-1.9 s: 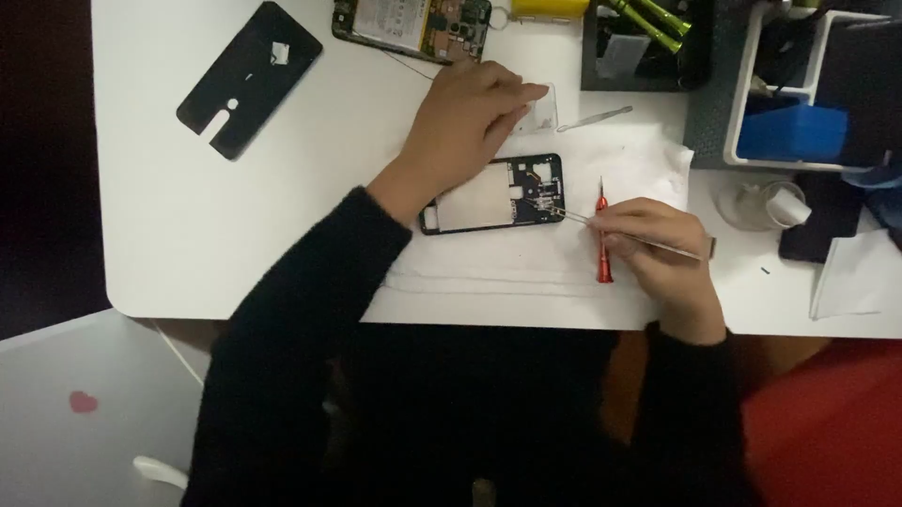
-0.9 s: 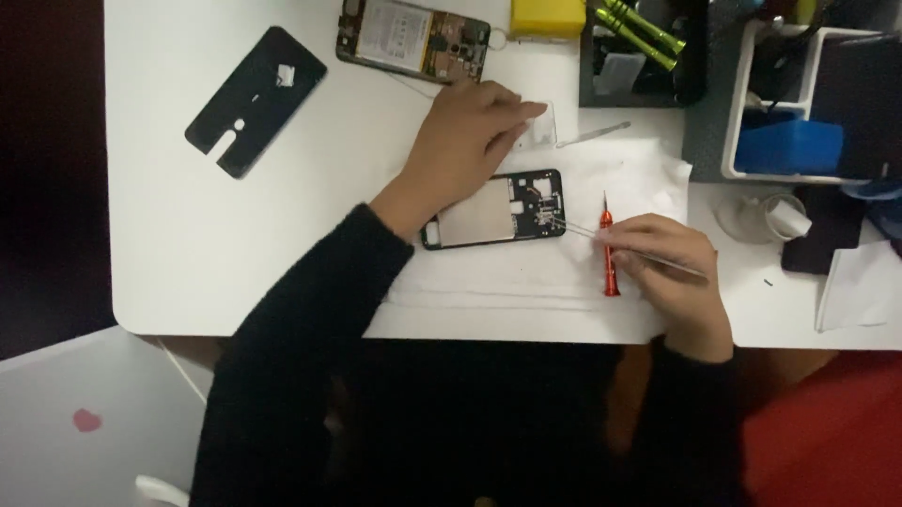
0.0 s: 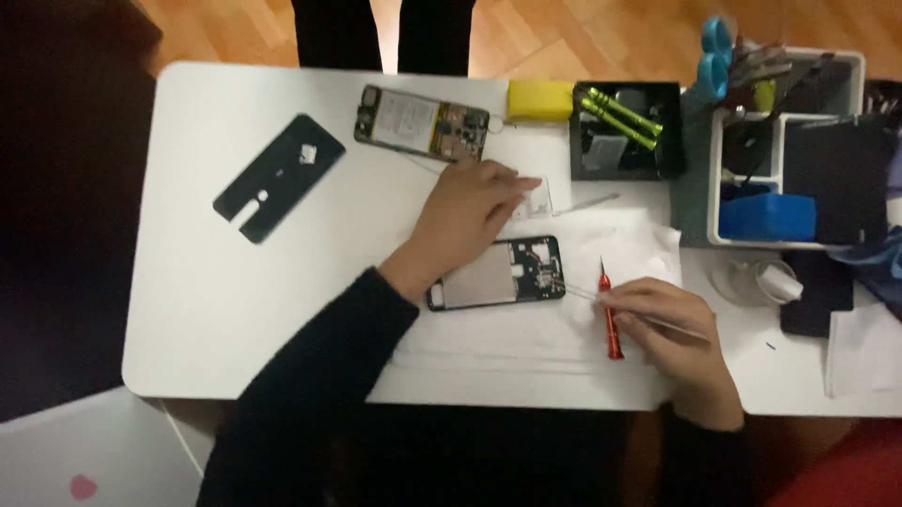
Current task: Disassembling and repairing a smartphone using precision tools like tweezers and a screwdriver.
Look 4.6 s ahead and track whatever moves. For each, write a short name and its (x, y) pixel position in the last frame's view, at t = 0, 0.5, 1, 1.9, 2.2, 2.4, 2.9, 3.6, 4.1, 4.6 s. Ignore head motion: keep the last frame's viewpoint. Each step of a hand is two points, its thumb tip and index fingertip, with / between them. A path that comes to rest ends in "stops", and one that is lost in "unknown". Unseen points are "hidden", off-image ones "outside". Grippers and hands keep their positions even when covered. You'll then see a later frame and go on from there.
metal tweezers: (637, 313) (659, 323) (670, 322) (660, 287) (702, 275) stops
red precision screwdriver: (609, 313) (609, 313) (609, 313) (609, 313) (596, 284) (626, 297) (617, 230) (593, 247) (591, 248) (580, 268)
right hand: (612, 315)/(600, 302) (614, 320)/(594, 305) (613, 316)/(599, 299) (660, 293)/(643, 268) (597, 315)/(576, 275) (627, 295)/(603, 280) (596, 229)/(579, 241) (564, 252)/(557, 258) (561, 254)/(554, 261) (558, 267)/(548, 270)

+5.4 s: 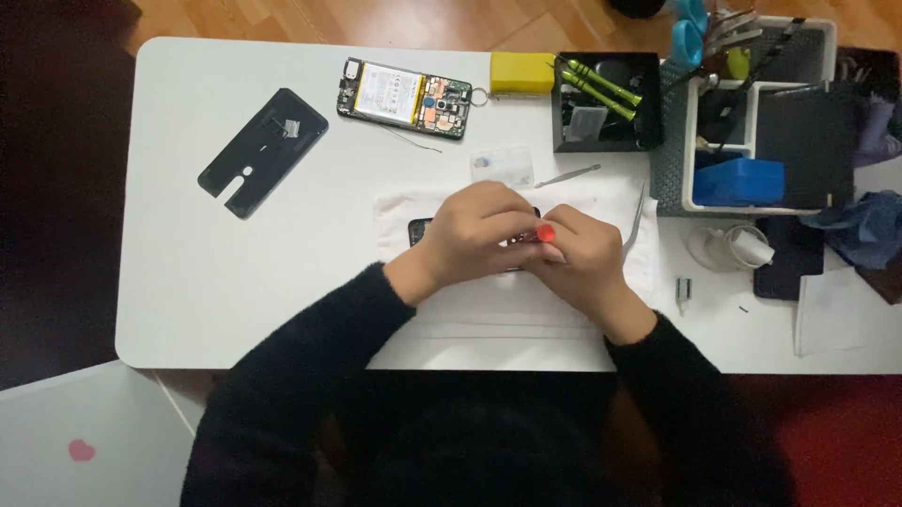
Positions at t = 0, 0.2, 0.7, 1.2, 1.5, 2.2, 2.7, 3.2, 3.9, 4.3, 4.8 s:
metal tweezers: (636, 228) (636, 228) (636, 228) (636, 228) (636, 228) (636, 228) (636, 228) (637, 243) (609, 189) (578, 184) (560, 190)
red precision screwdriver: (544, 234) (547, 224) (542, 233) hidden hidden hidden (572, 250) (566, 260) stops
left hand: (556, 247)/(545, 226) (549, 240)/(553, 228) (547, 251)/(544, 245) (536, 246)/(539, 233) (535, 248)/(545, 244) (533, 247)/(550, 251) (496, 188)/(508, 165) (490, 166)/(498, 162) stops
right hand: (522, 242)/(541, 243) (520, 250)/(537, 214) (539, 224)/(560, 237) (536, 231)/(553, 240) (547, 230)/(556, 246) (538, 232)/(568, 250) (567, 273)/(569, 263) (615, 258)/(612, 242) (591, 187)/(565, 178) (573, 181)/(552, 180) (564, 189)/(546, 187)

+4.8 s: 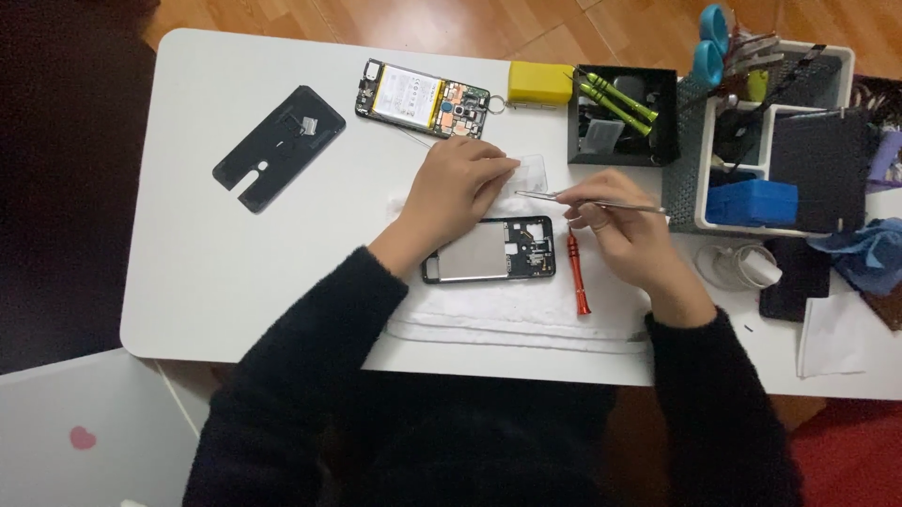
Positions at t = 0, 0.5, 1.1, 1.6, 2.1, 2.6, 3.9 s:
metal tweezers: (593, 201) (596, 199) (591, 199) (592, 193) (587, 178) (577, 203) (629, 269)
right hand: (579, 199)/(561, 196) (583, 194)/(564, 193) (582, 195)/(562, 197) (586, 189)/(566, 193) (571, 176)/(556, 182) (559, 196)/(548, 198) (628, 265)/(600, 266)

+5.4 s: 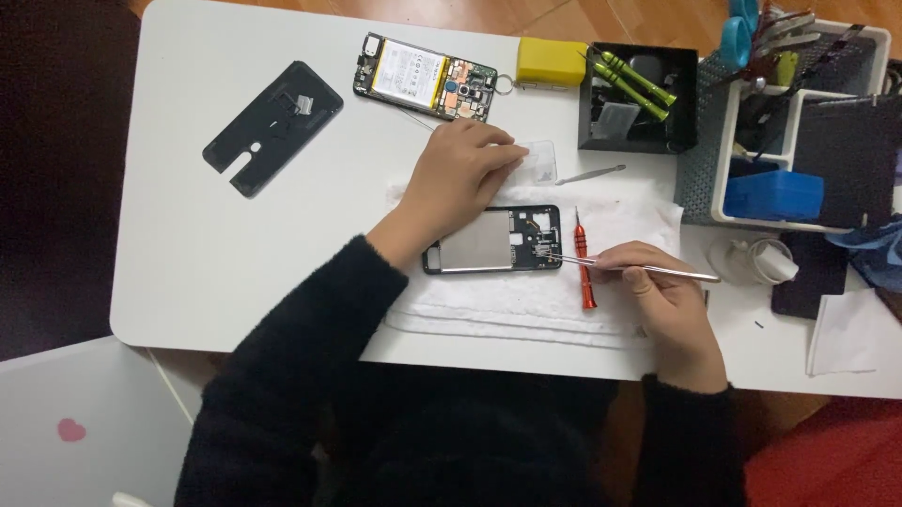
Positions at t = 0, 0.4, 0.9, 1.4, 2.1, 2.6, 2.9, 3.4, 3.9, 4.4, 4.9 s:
metal tweezers: (637, 269) (637, 268) (637, 267) (646, 265) (651, 248) stops
red precision screwdriver: (582, 262) (582, 262) (582, 262) (582, 262) (582, 262) (598, 285) (567, 306) (579, 310) (634, 262) (604, 240) (601, 243)
right hand: (624, 256)/(597, 262) (624, 255)/(597, 261) (624, 260)/(597, 264) (639, 257)/(609, 267) (596, 285)/(629, 237) (649, 257)/(638, 246) (578, 314)/(562, 290) (592, 323)/(566, 299) (610, 259)/(591, 240) (581, 237)/(562, 242) (577, 239)/(558, 245)

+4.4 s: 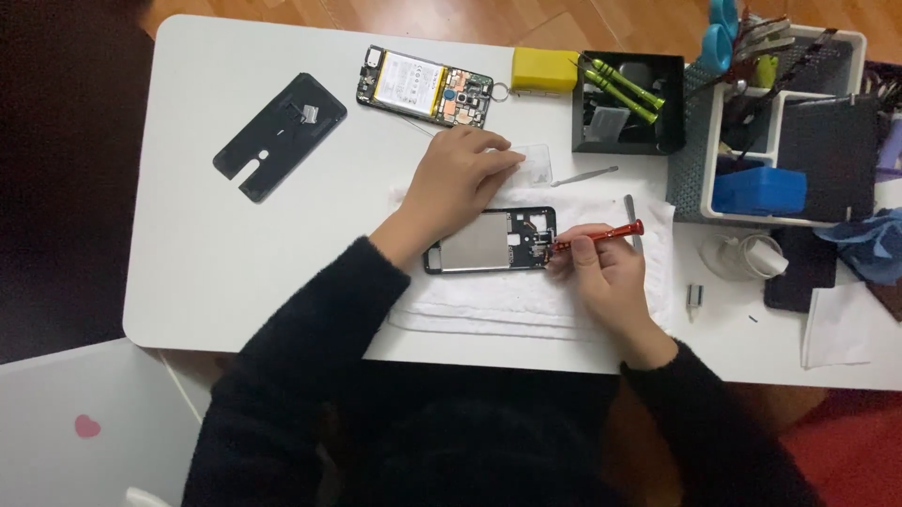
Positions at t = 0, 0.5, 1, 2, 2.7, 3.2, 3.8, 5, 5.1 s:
red precision screwdriver: (595, 237) (592, 239) (568, 258) hidden hidden hidden hidden (584, 216) (610, 208)
left hand: (509, 166)/(520, 160) (508, 166)/(520, 162) (508, 168)/(520, 160) (552, 253)/(565, 254) (552, 258)/(555, 248) (541, 253)/(552, 258) (540, 256)/(548, 254) (551, 248)/(558, 207) (542, 227)/(548, 190)
right hand: (574, 234)/(555, 241) (570, 237)/(552, 243) (533, 250)/(546, 248) (558, 233)/(538, 228) (560, 232)/(572, 239) (565, 256)/(566, 247) (563, 250)/(561, 246) (582, 200)/(601, 132) (625, 187)/(656, 117)

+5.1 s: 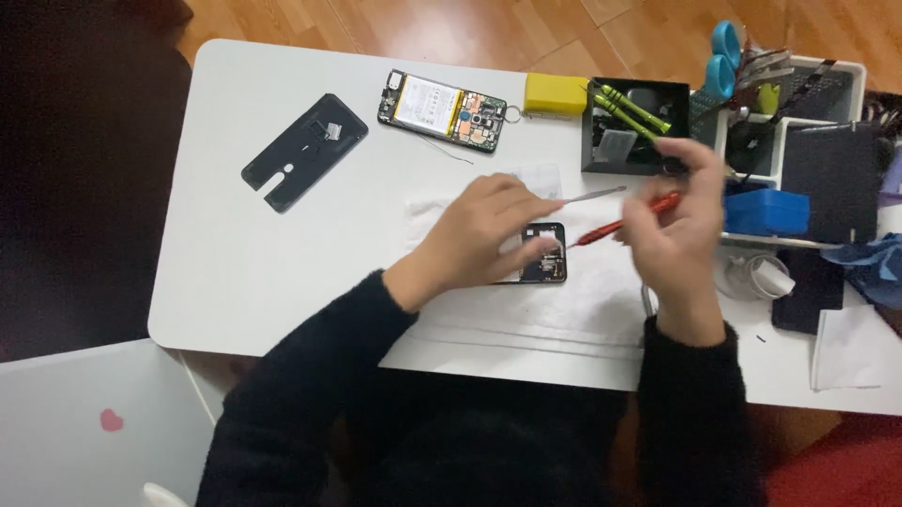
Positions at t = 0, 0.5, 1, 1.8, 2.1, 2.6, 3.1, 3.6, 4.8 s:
left hand: (554, 240)/(560, 205) (392, 119)/(383, 92) (294, 137)/(280, 112) (378, 157)/(330, 72) (410, 153)/(403, 71) (432, 143)/(438, 139) (435, 139)/(438, 137) (435, 120)/(441, 128) (438, 144)/(462, 79)
right hand: (634, 204)/(664, 139) (621, 224)/(603, 212) (606, 234)/(600, 213) (542, 300)/(537, 229) stops

